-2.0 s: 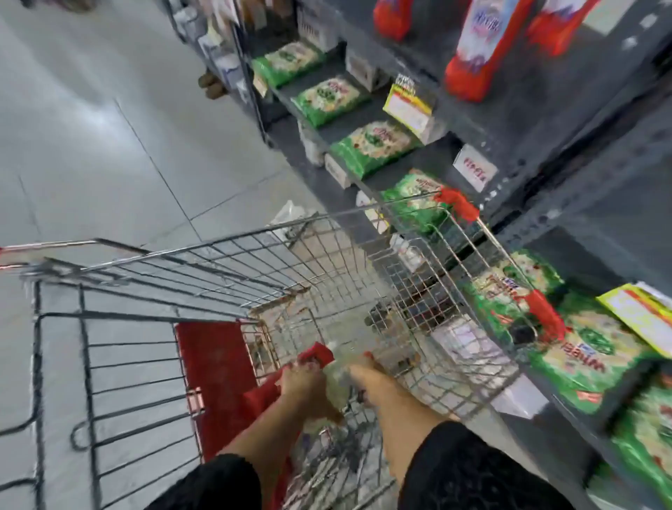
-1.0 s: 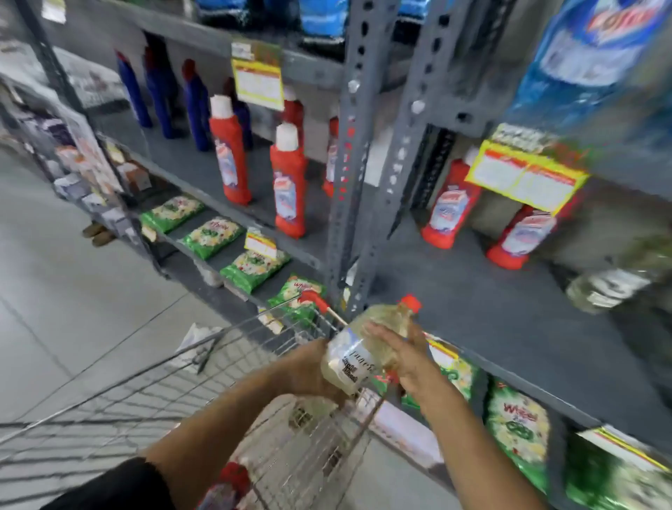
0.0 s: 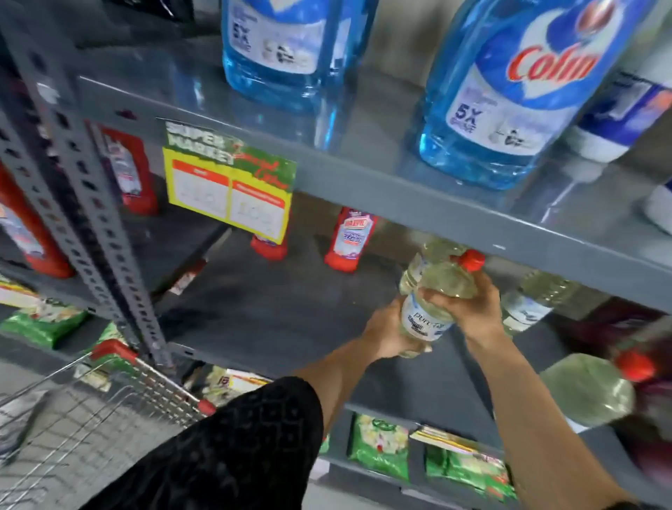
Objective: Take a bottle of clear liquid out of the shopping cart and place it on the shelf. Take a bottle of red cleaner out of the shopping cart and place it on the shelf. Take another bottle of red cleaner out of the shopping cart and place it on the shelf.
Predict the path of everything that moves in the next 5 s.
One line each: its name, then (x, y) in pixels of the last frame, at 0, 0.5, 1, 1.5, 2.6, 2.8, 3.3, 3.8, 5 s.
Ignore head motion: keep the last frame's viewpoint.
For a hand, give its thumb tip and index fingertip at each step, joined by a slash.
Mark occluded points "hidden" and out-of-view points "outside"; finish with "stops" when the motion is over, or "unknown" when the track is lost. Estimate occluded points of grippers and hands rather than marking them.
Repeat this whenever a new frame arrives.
red Harpic cleaner bottle: hidden hidden hidden outside (179, 359) (229, 298) (246, 249) stops
left hand: (435, 353)/(416, 307) (426, 348)/(412, 309) (109, 477)/(118, 455) outside (207, 397)/(191, 368) (246, 337)/(230, 311) (256, 279)/(235, 256) (44, 483)/(70, 446) outside
right hand: (421, 298)/(447, 272) (441, 292)/(496, 265) (171, 380)/(187, 376) outside (184, 344)/(219, 304) (236, 292)/(245, 255) (248, 240)/(260, 211) (150, 390)/(141, 380) (40, 478)/(70, 443)

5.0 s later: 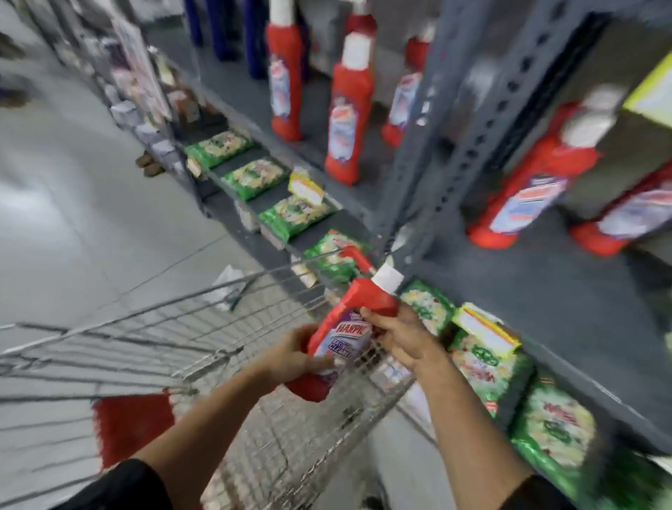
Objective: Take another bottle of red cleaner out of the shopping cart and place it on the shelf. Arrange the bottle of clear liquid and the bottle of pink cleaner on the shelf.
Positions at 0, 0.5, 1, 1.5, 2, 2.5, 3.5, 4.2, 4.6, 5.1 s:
red Harpic cleaner bottle: (538, 189) (538, 189) (538, 189) (547, 187) (531, 194) (521, 214) (517, 214) (510, 217) stops
red Harpic cleaner bottle: (344, 334) outside outside outside outside (657, 290) (659, 290) (646, 287) stops
left hand: (342, 368)/(337, 342) (638, 320)/(609, 282) (640, 286)/(631, 257) (551, 238)/(490, 214) (526, 254)/(491, 215) (516, 280)/(484, 238) (515, 282)/(481, 242) (671, 400)/(646, 391) outside outside
right hand: (358, 315)/(359, 302) outside outside (606, 273)/(652, 267) (586, 299)/(607, 292) (562, 329)/(584, 313) (563, 328)/(586, 310) outside outside outside

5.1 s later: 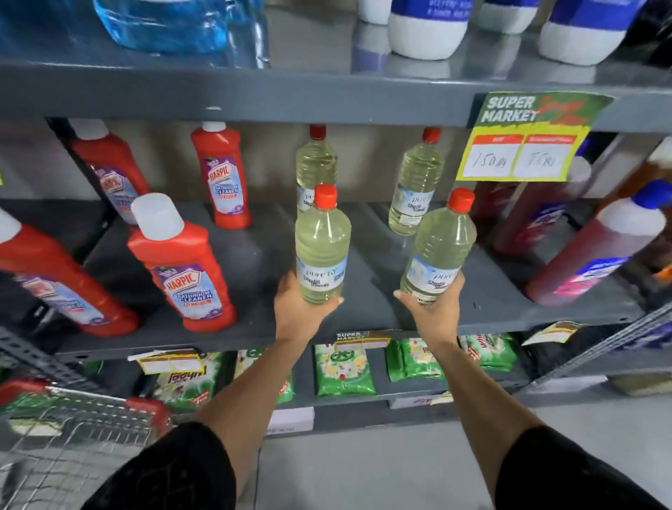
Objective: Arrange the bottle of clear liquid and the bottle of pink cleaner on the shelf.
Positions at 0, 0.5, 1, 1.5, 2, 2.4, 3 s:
left hand: (341, 300)/(308, 277) (349, 313)/(306, 283) (344, 316)/(308, 284) stops
right hand: (397, 292)/(446, 264) (404, 301)/(440, 269) (405, 303)/(441, 272) (405, 305)/(442, 273) (406, 307)/(441, 273) (440, 293)/(473, 273) (534, 280)/(600, 263)

